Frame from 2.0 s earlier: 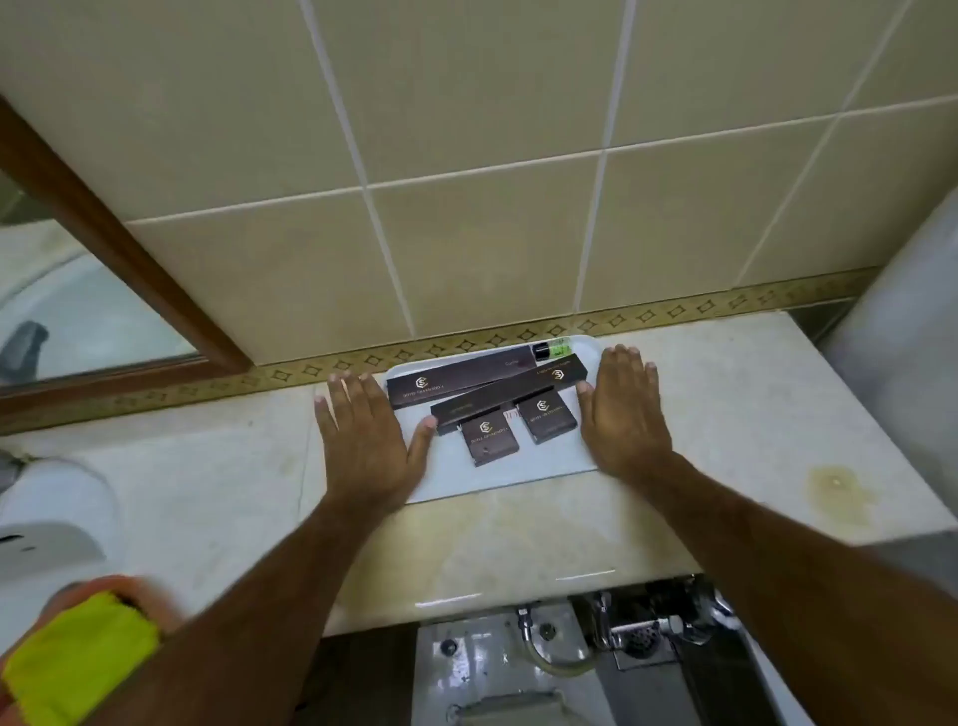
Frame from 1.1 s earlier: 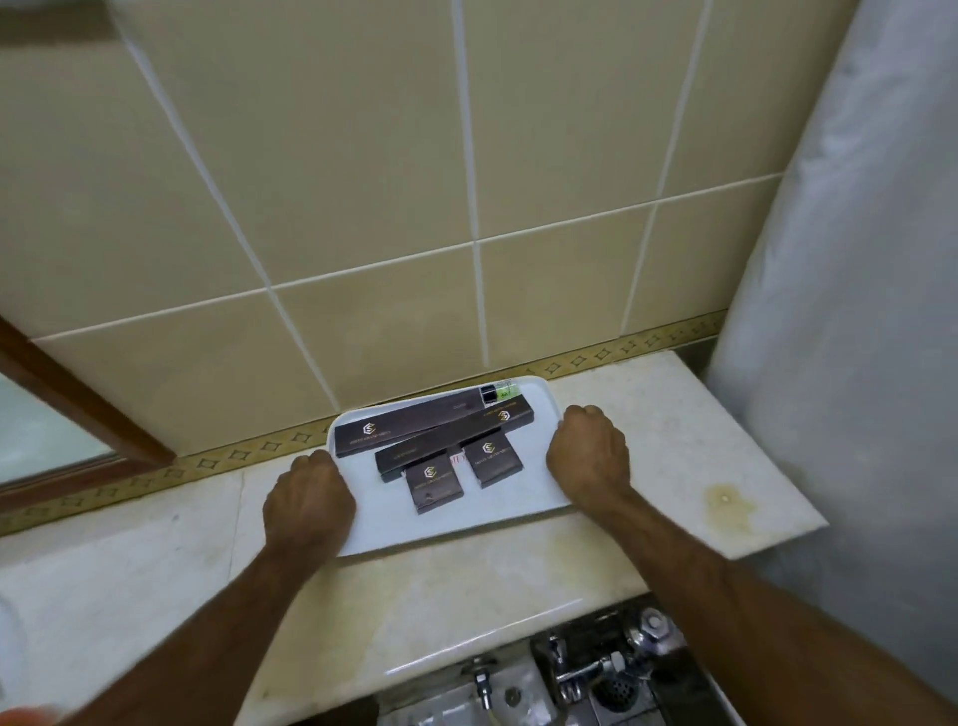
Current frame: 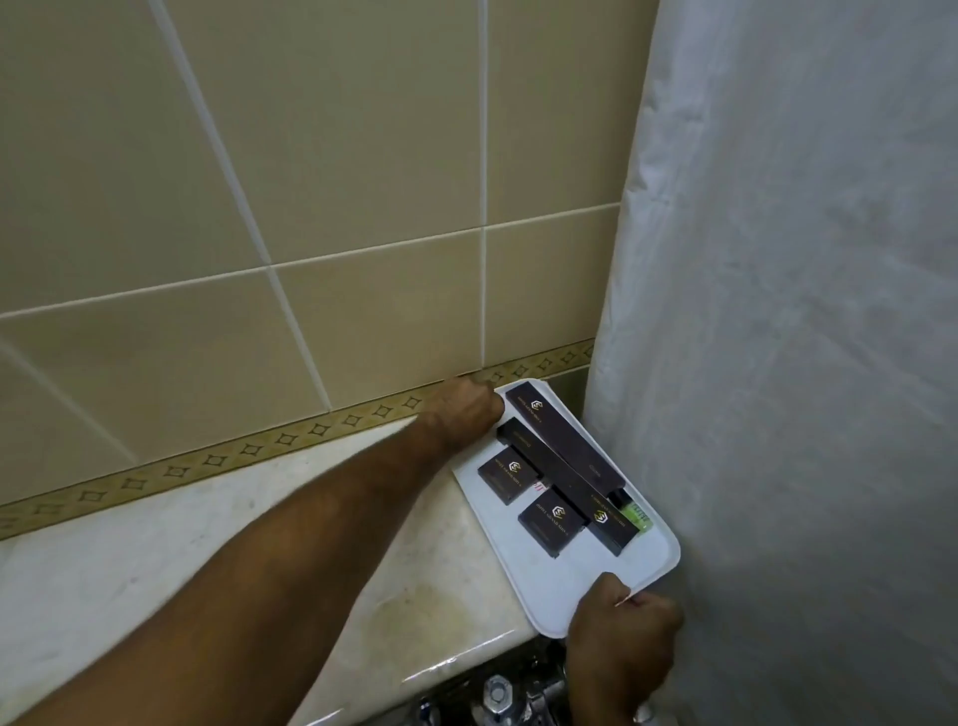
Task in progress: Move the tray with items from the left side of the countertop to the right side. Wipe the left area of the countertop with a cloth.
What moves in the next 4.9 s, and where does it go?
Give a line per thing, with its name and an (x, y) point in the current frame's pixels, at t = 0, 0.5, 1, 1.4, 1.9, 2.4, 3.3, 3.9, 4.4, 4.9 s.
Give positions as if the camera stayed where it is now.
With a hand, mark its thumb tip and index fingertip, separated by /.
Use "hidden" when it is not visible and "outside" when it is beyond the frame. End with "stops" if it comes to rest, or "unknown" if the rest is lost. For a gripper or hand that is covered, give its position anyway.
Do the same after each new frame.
white tray with boxed toiletries: (564, 503) (531, 494) stops
yellow cloth: outside outside outside outside outside (21, 724) (426, 531) (250, 644) outside outside
left hand: (478, 400)/(475, 404) (108, 686)/(90, 716) outside outside outside outside outside outside outside outside
right hand: (623, 587)/(624, 606) (374, 611)/(395, 623) outside outside outside outside (382, 533)/(394, 481) (171, 659)/(237, 577) outside outside

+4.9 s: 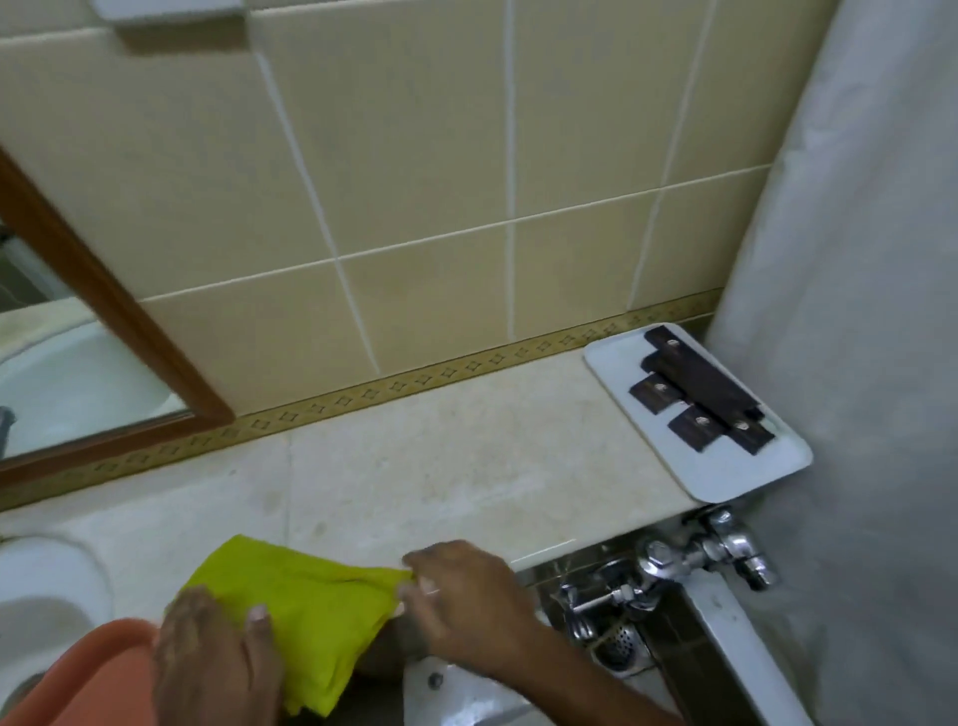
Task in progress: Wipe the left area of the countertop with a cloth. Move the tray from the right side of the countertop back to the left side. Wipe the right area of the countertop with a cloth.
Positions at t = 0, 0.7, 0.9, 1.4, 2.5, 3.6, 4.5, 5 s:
white tray with boxed toiletries: (696, 410) (708, 413) (709, 411) (555, 411) (460, 435) stops
yellow cloth: (299, 611) (299, 582) (299, 574) (298, 555) (276, 621) (634, 415) (708, 491) (409, 584)
left hand: (261, 613)/(208, 615) (602, 347)/(589, 358) (589, 360)/(591, 368) (442, 448)/(440, 463) (257, 554)/(234, 539) (569, 425)/(548, 414) (570, 420)/(538, 396) (252, 709)/outside
right hand: (401, 585)/(399, 561) (722, 486)/(712, 516) (752, 487)/(736, 515) (671, 437)/(675, 478) (331, 612)/(346, 580) (571, 411)/(571, 379) (657, 480)/(657, 438) (365, 601)/(366, 540)

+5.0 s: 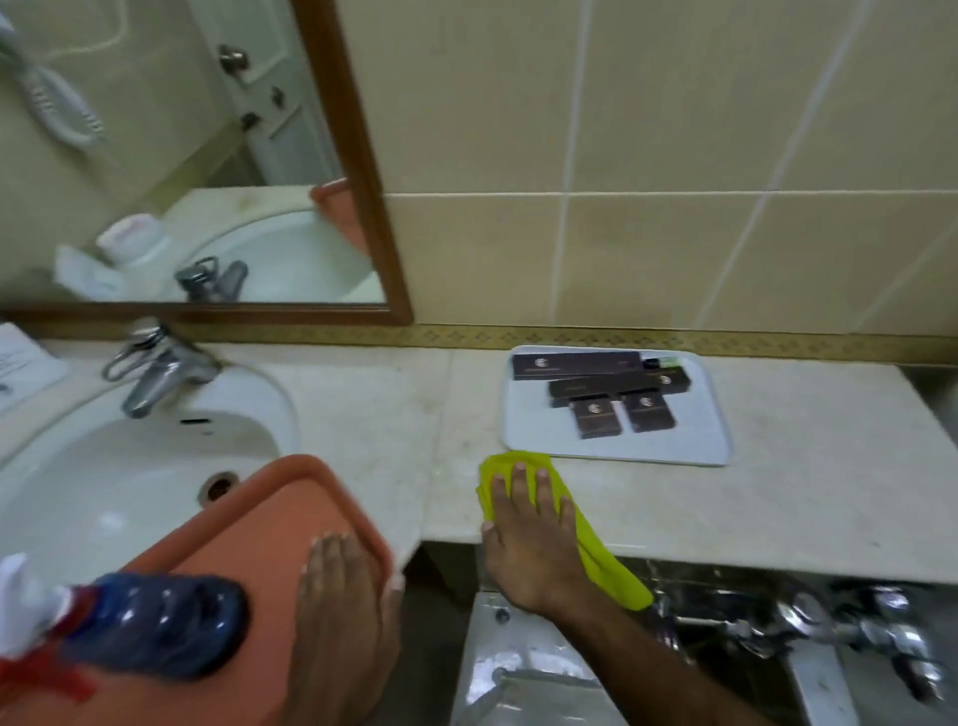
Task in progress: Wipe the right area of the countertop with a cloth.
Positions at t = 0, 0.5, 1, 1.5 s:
yellow cloth: (546, 524) (398, 495) (382, 483) (270, 583)
left hand: (390, 571)/(339, 573) (390, 592)/(359, 563) (315, 545)/(309, 527) (260, 506)/(261, 502)
right hand: (489, 523)/(498, 470) (396, 441)/(401, 423) (403, 463)/(408, 449) (338, 564)/(352, 537)

